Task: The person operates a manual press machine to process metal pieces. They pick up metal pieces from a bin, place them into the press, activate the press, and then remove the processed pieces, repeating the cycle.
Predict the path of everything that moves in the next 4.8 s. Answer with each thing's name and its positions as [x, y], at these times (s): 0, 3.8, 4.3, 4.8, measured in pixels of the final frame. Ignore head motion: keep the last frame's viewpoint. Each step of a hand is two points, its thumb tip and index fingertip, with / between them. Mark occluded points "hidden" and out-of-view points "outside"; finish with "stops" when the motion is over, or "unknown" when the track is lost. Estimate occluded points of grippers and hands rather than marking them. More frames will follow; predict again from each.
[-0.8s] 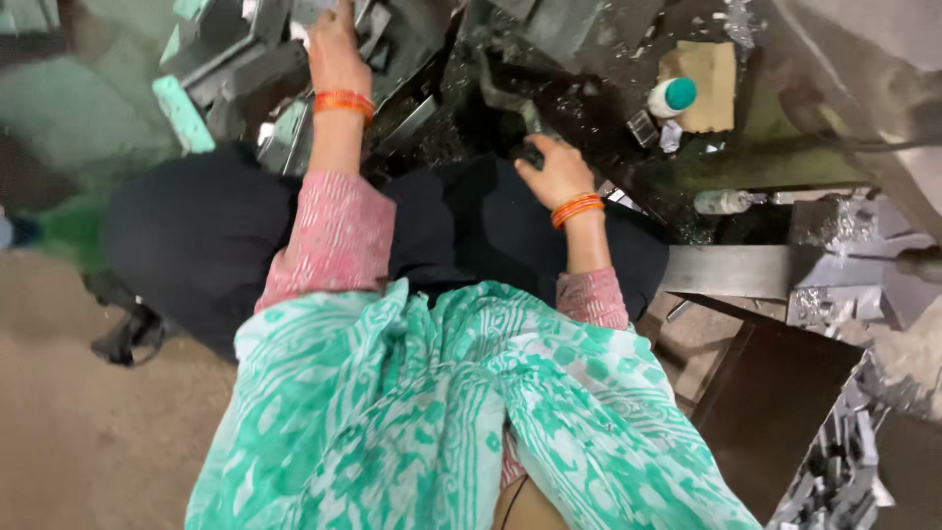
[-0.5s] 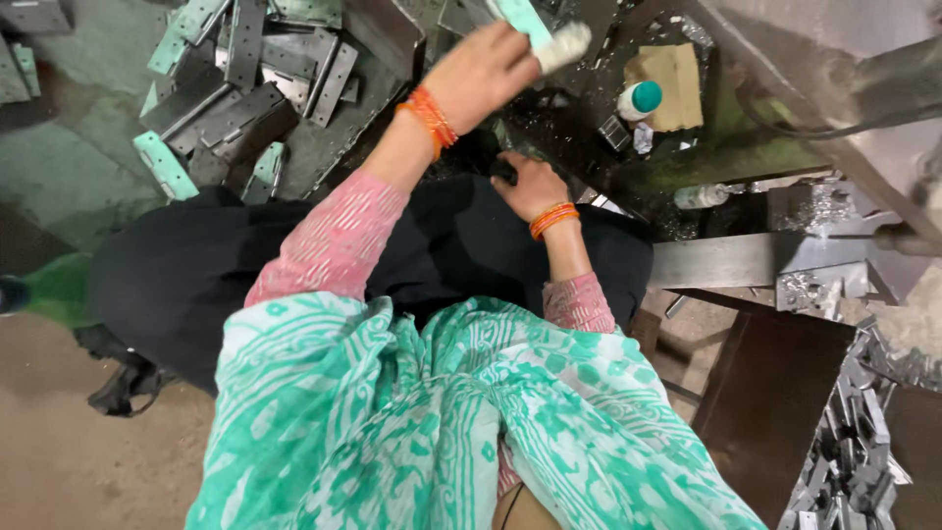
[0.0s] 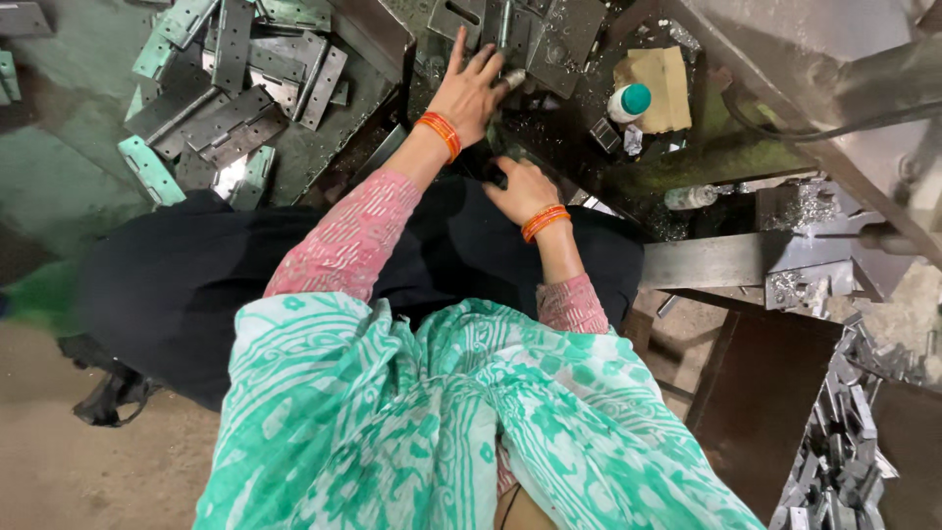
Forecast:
right hand: [485, 189]/[493, 165] [466, 207]/[469, 180] [482, 181]/[489, 160] [484, 173]/[492, 153]

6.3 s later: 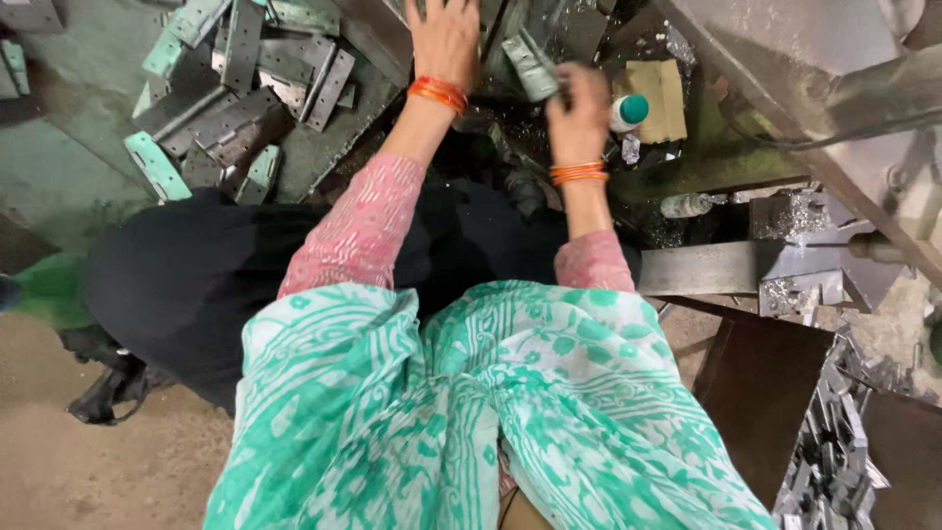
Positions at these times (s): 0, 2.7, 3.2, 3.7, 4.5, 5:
press lever with dark grip: [515, 177] [509, 165] [491, 184] [501, 156] [494, 140] [487, 143]
right hand: [553, 93]/[561, 65] [502, 193]/[508, 162] [472, 217]/[476, 183] [493, 183]/[498, 158] [485, 183]/[493, 159] [477, 192]/[491, 162]

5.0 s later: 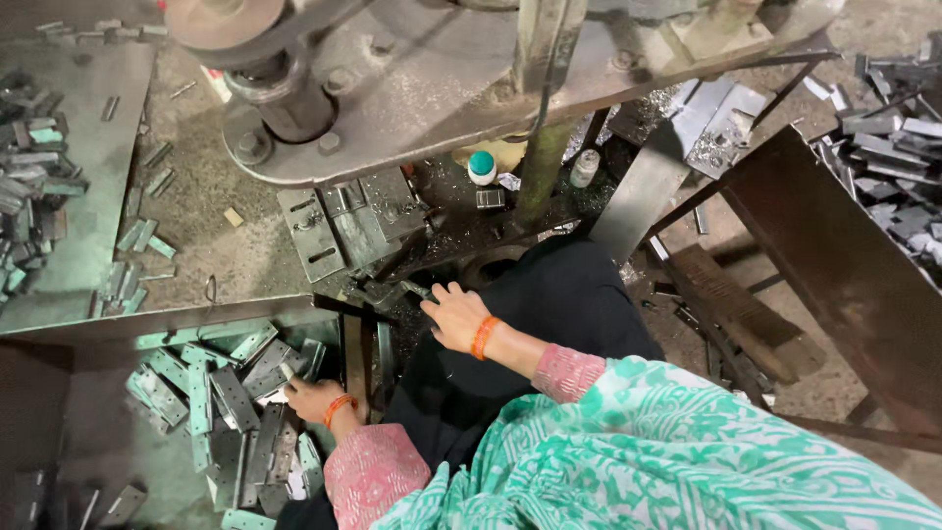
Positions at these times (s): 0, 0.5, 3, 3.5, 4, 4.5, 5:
steel hinge: hidden hidden [313, 407] [317, 409] [319, 405] [317, 401] [292, 406]
left hand: [311, 376]/[286, 371] [303, 381]/[276, 378] [307, 397]/[283, 399] [310, 397]/[285, 397] [313, 396]/[288, 396] [316, 399]/[291, 399] [287, 406]/[284, 389]

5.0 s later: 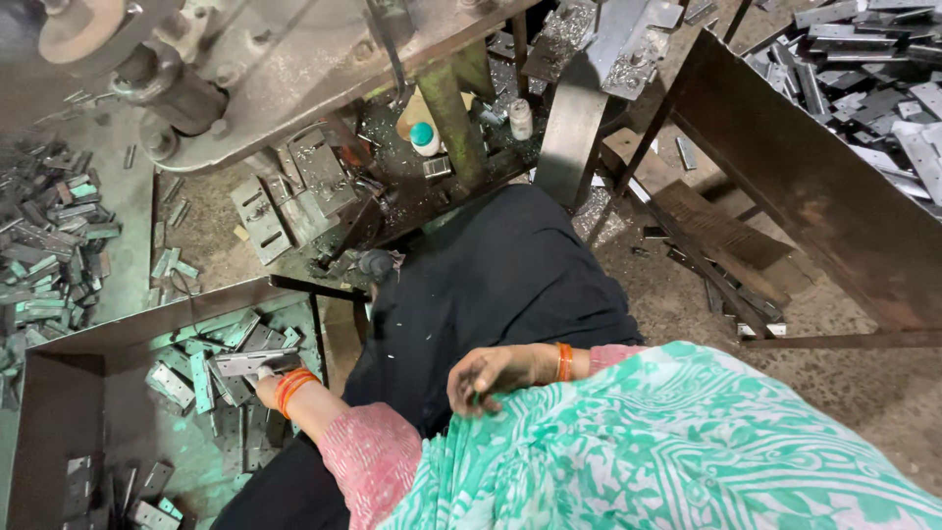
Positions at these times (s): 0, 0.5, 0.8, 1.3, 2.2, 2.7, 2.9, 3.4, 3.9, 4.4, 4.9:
steel hinge: [256, 361] [269, 346] [279, 337] [302, 276] [225, 306] stops
left hand: [248, 360]/[249, 348] [272, 363]/[270, 344] [279, 349]/[281, 332] [297, 282]/[287, 266] [215, 301]/[211, 290] [219, 309]/[220, 298] stops
right hand: [480, 390]/[456, 405] [447, 364]/[436, 364] [445, 367]/[434, 367] [431, 375]/[426, 375] [424, 373]/[416, 368] [419, 365]/[411, 359] [420, 366]/[415, 361] stops

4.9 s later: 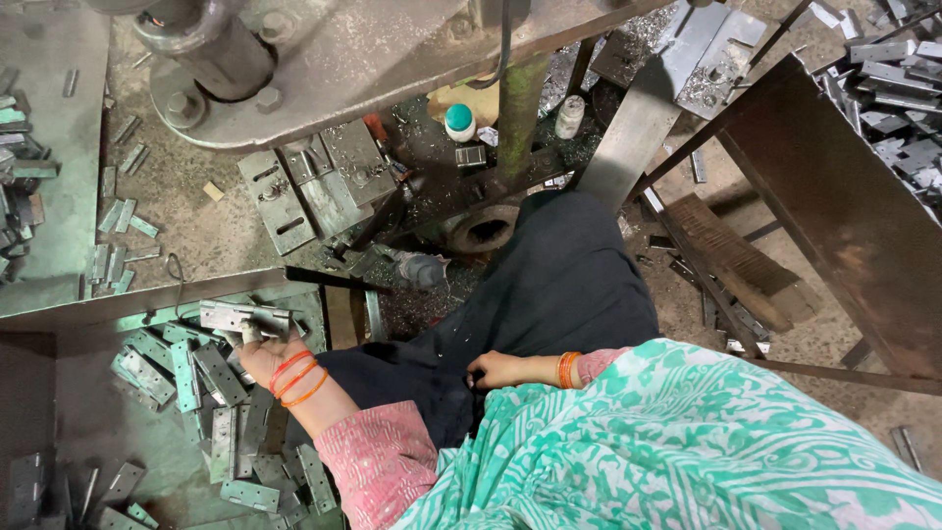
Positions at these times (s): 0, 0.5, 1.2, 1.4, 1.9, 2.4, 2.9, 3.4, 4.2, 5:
steel hinge: [244, 317] [249, 315] [270, 300] [287, 295] [296, 287] [291, 279] [280, 283] stops
left hand: [235, 320]/[235, 307] [244, 319]/[225, 311] [264, 306]/[241, 302] [280, 294]/[248, 289] [290, 285]/[262, 281] [289, 280]/[260, 273] [273, 283]/[245, 276] [273, 281]/[247, 273] [276, 289]/[243, 282] [280, 285]/[246, 279]

